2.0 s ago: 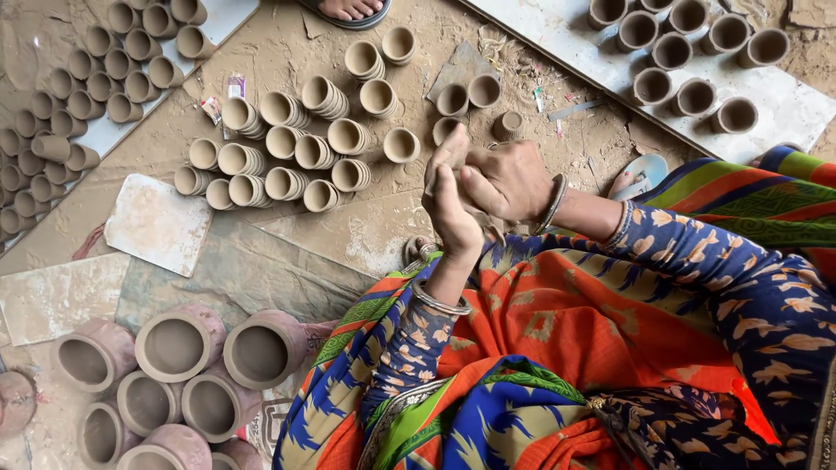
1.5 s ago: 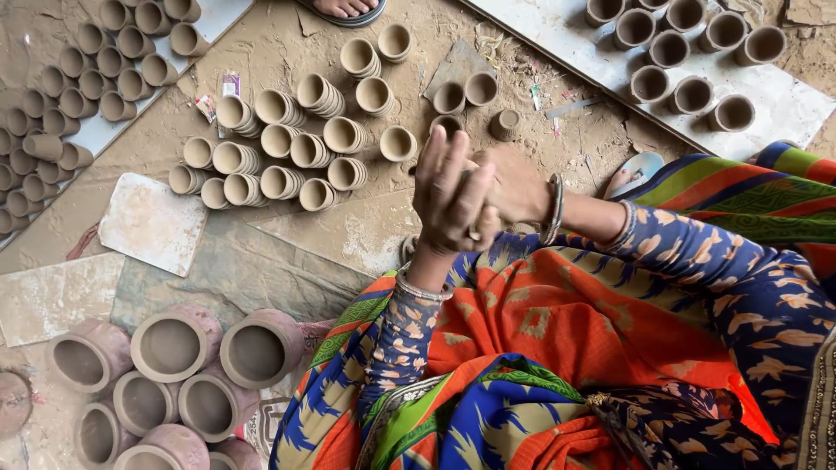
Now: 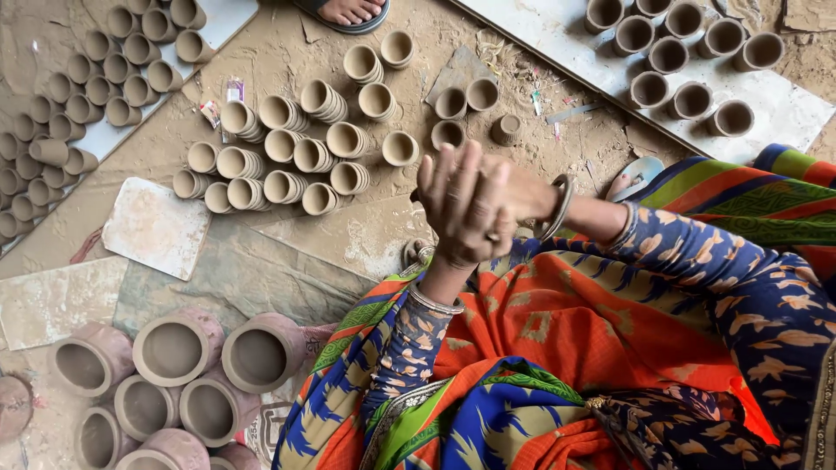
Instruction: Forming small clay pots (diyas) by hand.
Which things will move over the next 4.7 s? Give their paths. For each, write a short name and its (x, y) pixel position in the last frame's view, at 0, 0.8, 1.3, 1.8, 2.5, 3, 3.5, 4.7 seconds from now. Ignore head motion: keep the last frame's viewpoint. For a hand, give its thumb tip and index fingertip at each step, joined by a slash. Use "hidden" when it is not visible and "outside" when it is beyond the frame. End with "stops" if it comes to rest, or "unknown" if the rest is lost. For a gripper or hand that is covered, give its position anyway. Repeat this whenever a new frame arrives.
small ribbed clay cup: (496, 217) (485, 151) (473, 159) (474, 147) (490, 135) (495, 131) (498, 134) (482, 162)
piece of sandpaper: (421, 193) (382, 182) (398, 152) (386, 148) (468, 181) (464, 165) (432, 157) (417, 168)
left hand: (490, 195)/(479, 148) (343, 159)/(346, 115) (399, 156)/(389, 121) (428, 163)/(422, 132) (521, 193)/(508, 158) (504, 186)/(515, 156) (483, 176)/(491, 143) (476, 177)/(479, 148)
right hand: (461, 194)/(464, 190) (487, 111)/(469, 135) (477, 124)/(465, 158) (479, 98)/(443, 124) (500, 109)/(479, 116) (506, 107)/(493, 108) (514, 104)/(497, 105) (480, 123)/(462, 134)

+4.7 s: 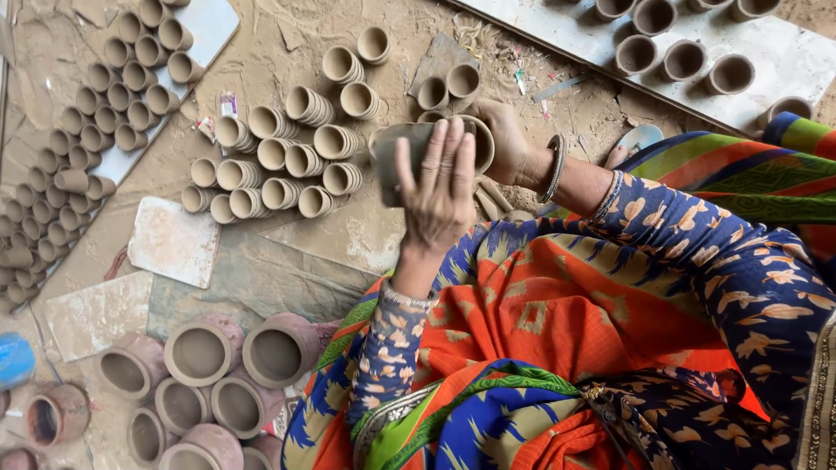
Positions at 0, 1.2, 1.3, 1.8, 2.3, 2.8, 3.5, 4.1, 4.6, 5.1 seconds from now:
piece of sandpaper: (402, 159) (422, 144) (433, 126) (456, 151) (458, 157) (446, 161) (450, 165) (438, 159) (453, 165) (437, 144)
left hand: (465, 163)/(463, 133) (407, 172)/(383, 144) (416, 172)/(426, 146) (516, 177)/(432, 120) (500, 170)/(444, 130) (482, 185)/(468, 143) (484, 164)/(465, 146) (475, 185)/(481, 164) (483, 170)/(471, 145) (464, 179)/(473, 161)
right hand: (470, 105)/(453, 118) (476, 108)/(457, 111) (471, 111)/(451, 114) (461, 106)/(446, 117) (459, 113)/(447, 119) (465, 114)/(452, 132) (459, 123)/(456, 136) (469, 118)/(461, 135) (470, 107)/(462, 135) (469, 113)/(462, 143)

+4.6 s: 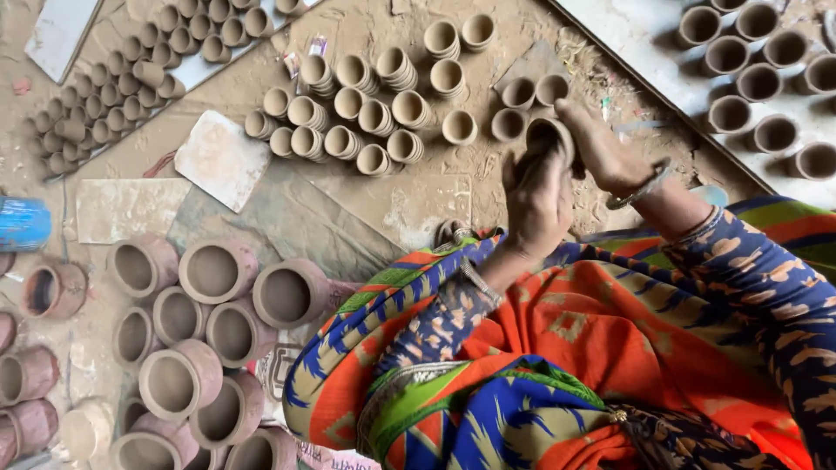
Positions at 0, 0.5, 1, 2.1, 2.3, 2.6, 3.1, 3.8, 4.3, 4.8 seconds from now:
small ribbed clay cup: (550, 141) (557, 153) (559, 135) (555, 142) (561, 127) (550, 155) (578, 117) (605, 39) (547, 101) (521, 126)
piece of sandpaper: (537, 159) (520, 139) (540, 155) (543, 156) (540, 150) (517, 135) (487, 141) (406, 130) (478, 139) (495, 144)
left hand: (565, 172)/(562, 145) (535, 179)/(549, 165) (580, 170)/(567, 138) (576, 163)/(567, 136) (577, 162)/(569, 130) (524, 179)/(539, 170) (468, 140)/(482, 119) (402, 133)/(399, 116) (452, 134)/(466, 110) (465, 132)/(490, 100)
right hand: (566, 111)/(546, 137) (559, 117)/(542, 145) (577, 94)/(574, 94) (571, 110)/(561, 110) (564, 118)/(555, 112) (554, 117)/(536, 144) (596, 72)/(558, 108) (591, 65)/(593, 26) (537, 131)/(539, 83) (519, 160)/(516, 99)

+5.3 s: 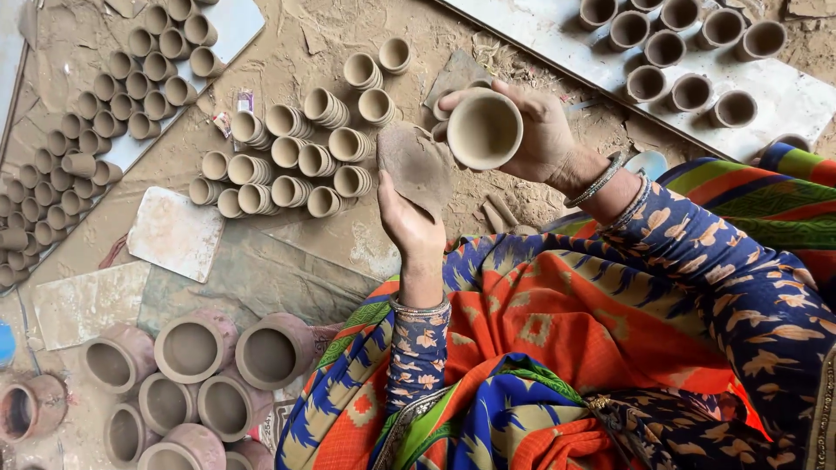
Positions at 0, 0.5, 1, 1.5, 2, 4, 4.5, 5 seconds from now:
small ribbed clay cup: (485, 129) (478, 142) (469, 137) (478, 150) (479, 149) (448, 191) (447, 195) (453, 198)
piece of sandpaper: (417, 167) (390, 168) (452, 154) (446, 149) (464, 130) (436, 185) (432, 185) (438, 192)
left hand: (379, 172)/(396, 144) (382, 191)/(383, 152) (512, 177)/(500, 134) (435, 169)/(427, 132) (494, 186)/(478, 141) (419, 167)/(422, 134) (417, 174)/(419, 140) (421, 177)/(422, 143)
right hand: (499, 74)/(446, 106) (488, 96)/(447, 125) (469, 144)/(454, 123) (483, 127)/(473, 124) (475, 107)/(451, 133) unknown

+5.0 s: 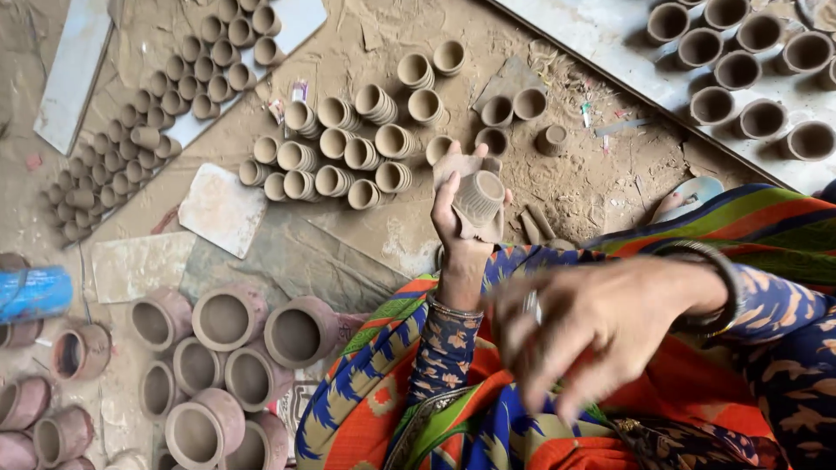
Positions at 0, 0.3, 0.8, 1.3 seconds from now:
small ribbed clay cup: (479, 197) (454, 197) (467, 196) (467, 199)
piece of sandpaper: (465, 191) (443, 187) (455, 186) (455, 190)
left hand: (449, 175)/(453, 142) (421, 174)/(428, 139) (427, 172)/(449, 137) (428, 173)/(447, 139)
right hand: (564, 416)/(546, 396) (493, 208)/(472, 166) (490, 225)/(463, 170) (492, 224)/(464, 173)

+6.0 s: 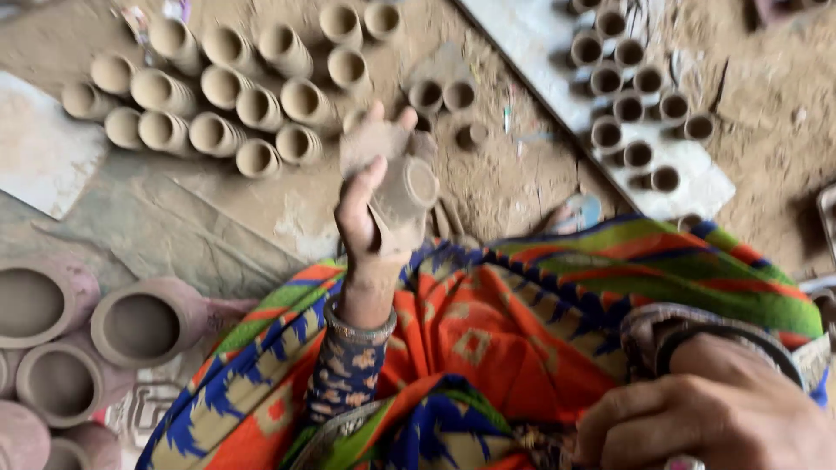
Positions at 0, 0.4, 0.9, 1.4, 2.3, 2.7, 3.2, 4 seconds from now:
small ribbed clay cup: (405, 189) (395, 196) (393, 197) (391, 199) (395, 203) (392, 206) stops
piece of sandpaper: (380, 170) (374, 177) (371, 178) (372, 178) (377, 181) (373, 184) stops
left hand: (372, 162)/(372, 108) (364, 166)/(365, 111) (364, 167)/(363, 113) (363, 170)/(361, 116) (365, 173)/(363, 119) (364, 177)/(361, 122) (361, 174)/(360, 119) (357, 176)/(357, 120)
right hand: outside outside outside outside (713, 447)/outside (705, 436)/outside outside outside

